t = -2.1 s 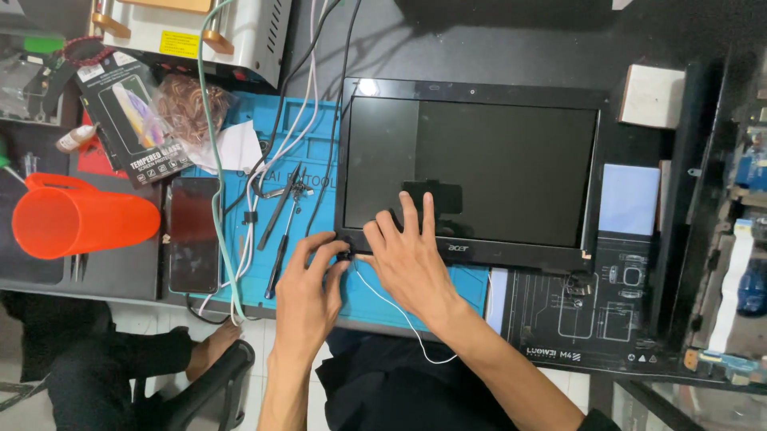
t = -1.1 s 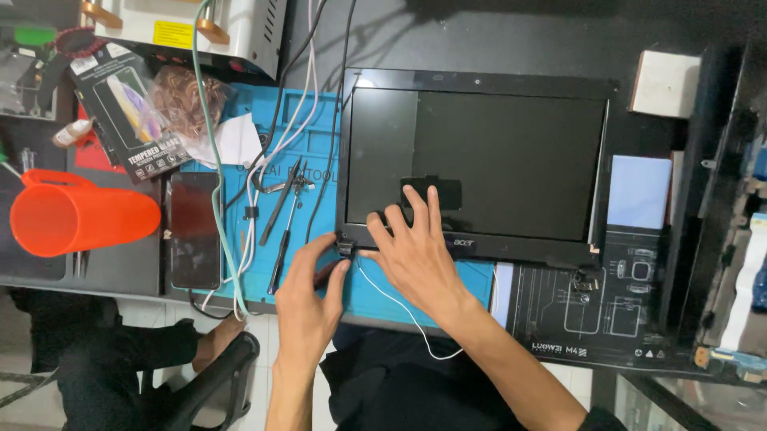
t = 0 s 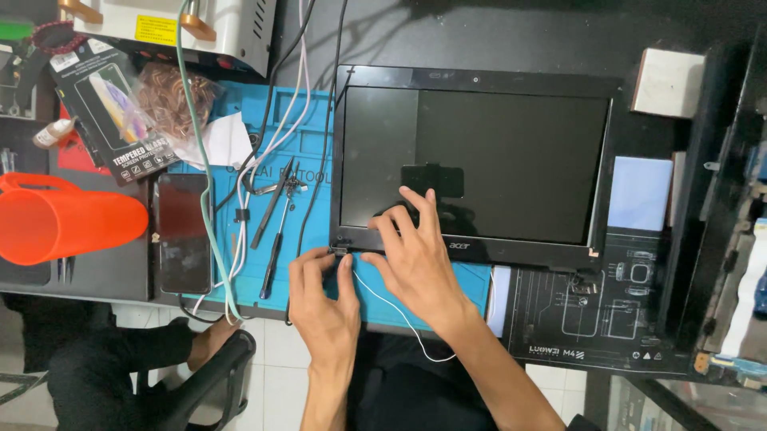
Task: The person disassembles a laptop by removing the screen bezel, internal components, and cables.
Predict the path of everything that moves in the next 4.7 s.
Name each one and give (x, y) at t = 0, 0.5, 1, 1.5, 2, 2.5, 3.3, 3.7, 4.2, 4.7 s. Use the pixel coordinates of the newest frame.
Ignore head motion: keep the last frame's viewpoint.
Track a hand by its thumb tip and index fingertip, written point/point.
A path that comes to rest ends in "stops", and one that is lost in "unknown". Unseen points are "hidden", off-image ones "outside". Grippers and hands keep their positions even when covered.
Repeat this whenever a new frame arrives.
left hand: (346, 260)/(331, 260) (348, 265)/(331, 255) (357, 272)/(332, 263) (342, 264)/(326, 240) (330, 252)/(339, 247) (350, 259)/(351, 246) (337, 265)/(341, 257) (332, 265)/(341, 257) (340, 263)/(335, 246) (343, 267)/(329, 259)

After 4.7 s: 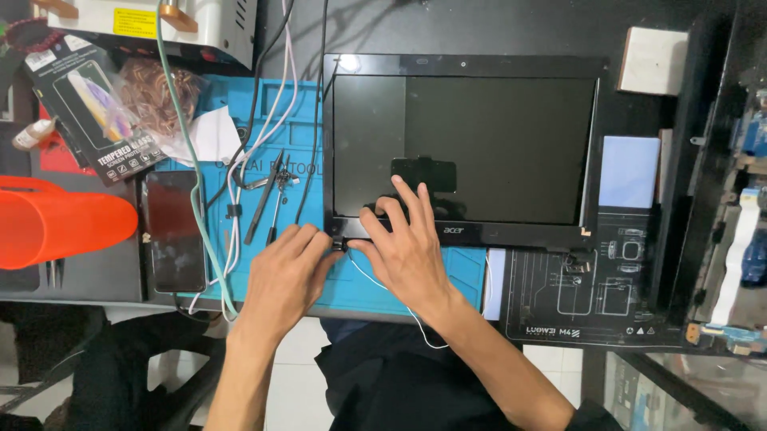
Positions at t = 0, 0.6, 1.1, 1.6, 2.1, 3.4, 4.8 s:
left hand: (337, 257)/(323, 251) (329, 237)/(313, 267) (339, 242)/(321, 270) (339, 250)/(314, 266) (340, 256)/(311, 267) (343, 250)/(325, 250) (353, 264)/(327, 235)
right hand: (352, 245)/(362, 215) (353, 244)/(362, 214) (356, 244)/(364, 214) (359, 242)/(369, 211) (361, 241)/(370, 212) (378, 243)/(378, 212) (375, 252)/(380, 217)

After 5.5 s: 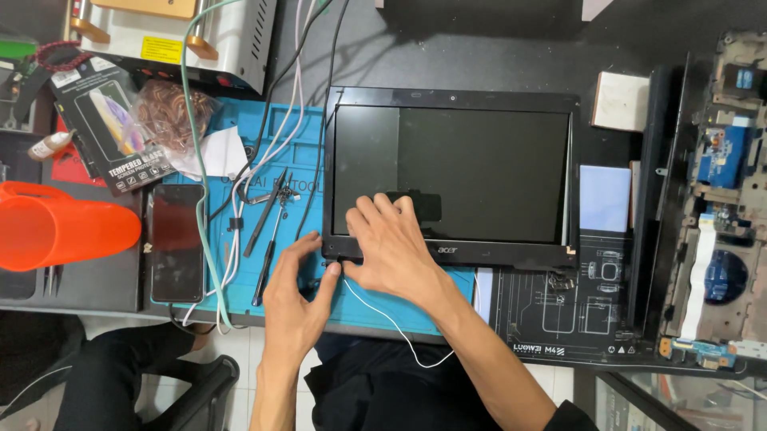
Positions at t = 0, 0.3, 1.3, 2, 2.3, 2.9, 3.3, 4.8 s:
black Acer screen bezel: (448, 251) (448, 255) (450, 256) (457, 256) (454, 263) (455, 266) (457, 268) (449, 241)
laptop lid with LCD panel: (449, 175) (449, 175) (448, 180) (454, 180) (458, 187) (458, 184) (462, 184) (474, 172)
left hand: (335, 267)/(317, 241) (332, 246)/(318, 224) (327, 242)/(318, 230) (350, 196)/(334, 179) (364, 148)/(340, 142) (371, 134)/(339, 136) (358, 122)/(342, 141) (319, 152)/(342, 142)
right hand: (347, 266)/(358, 237) (352, 269)/(358, 242) (374, 273)/(369, 244) (575, 201)/(604, 176) (577, 170)/(604, 162) (586, 130)/(597, 148) (592, 129)/(601, 156) (606, 168)/(623, 132)

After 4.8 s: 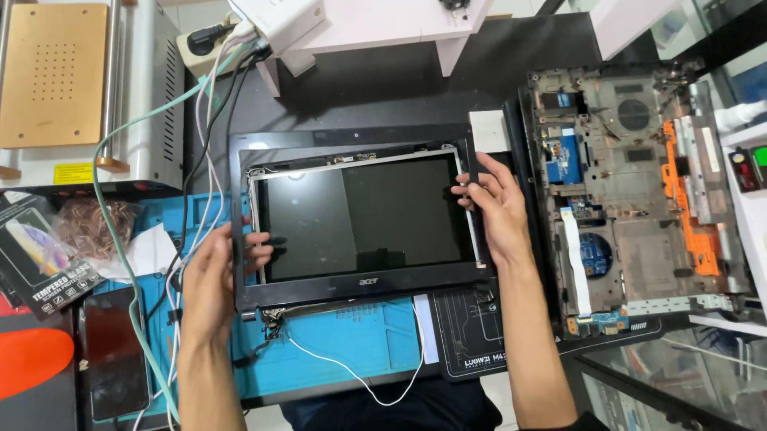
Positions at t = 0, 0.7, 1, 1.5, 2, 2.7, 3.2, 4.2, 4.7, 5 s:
black Acer screen bezel: (368, 283) (380, 285) (497, 216) (526, 182) (555, 203) stops
laptop lid with LCD panel: (364, 221) (364, 221) (364, 221) (364, 221) (364, 221) (357, 234) (356, 231) (354, 199) (352, 193) (352, 191)
left hand: (221, 235)/(245, 221) (259, 191)/(238, 155) (494, 64)/(518, 30) (560, 49)/(573, 30) (358, 185)/(361, 156) (233, 319)/(236, 287) (260, 320)/(243, 296) (261, 276)/(251, 255) (256, 262)/(252, 245) (256, 261)/(253, 246)
right hand: (471, 188)/(478, 158) (561, 255)/(601, 198) (646, 299)/(699, 276) (670, 314)/(687, 300) (620, 333)/(625, 317) (467, 259)/(469, 224) (454, 263)/(461, 235) (462, 228)/(467, 199) (461, 214)/(462, 197) (461, 214)/(461, 196)

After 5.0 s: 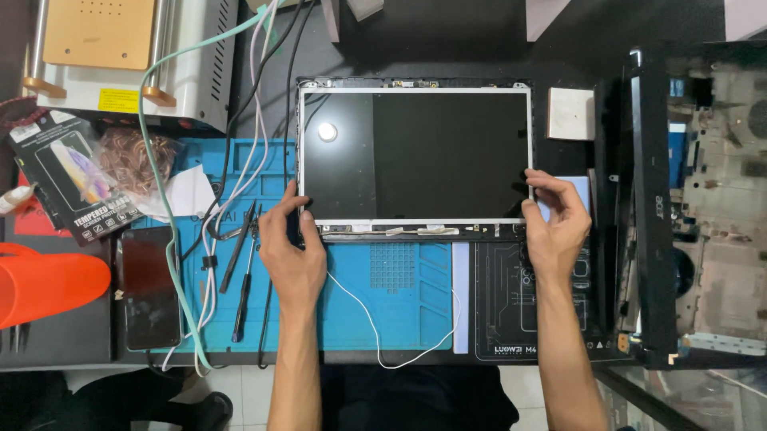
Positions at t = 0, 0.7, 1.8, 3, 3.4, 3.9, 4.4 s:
left hand: (307, 216)/(306, 200) (308, 219)/(307, 200) (383, 252)/(386, 237) (390, 254)/(396, 236) (389, 256)/(397, 238) (390, 257)/(400, 236) (387, 252)/(397, 239)
right hand: (528, 201)/(532, 182) (535, 216)/(521, 197) (421, 242)/(424, 237) (425, 247)/(414, 238) stops

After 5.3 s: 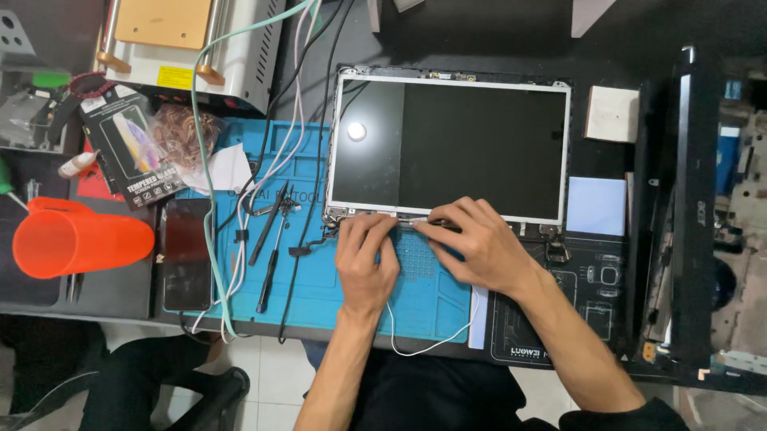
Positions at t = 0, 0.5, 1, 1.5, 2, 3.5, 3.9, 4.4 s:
black-handled screwdriver: (270, 272) (270, 272) (270, 272) (270, 272) (251, 268) hidden hidden hidden
left hand: (382, 232)/(390, 217) (392, 242)/(398, 213) (396, 249)/(398, 212) (318, 259)/(314, 239) (260, 264)/(251, 260) (296, 218)/(292, 212) (304, 223)/(306, 209) (296, 216)/(303, 198)
right hand: (435, 245)/(421, 226) (431, 245)/(413, 217) (433, 245)/(411, 215) (433, 246)/(411, 220) (429, 242)/(416, 221) (332, 240)/(343, 197) stops

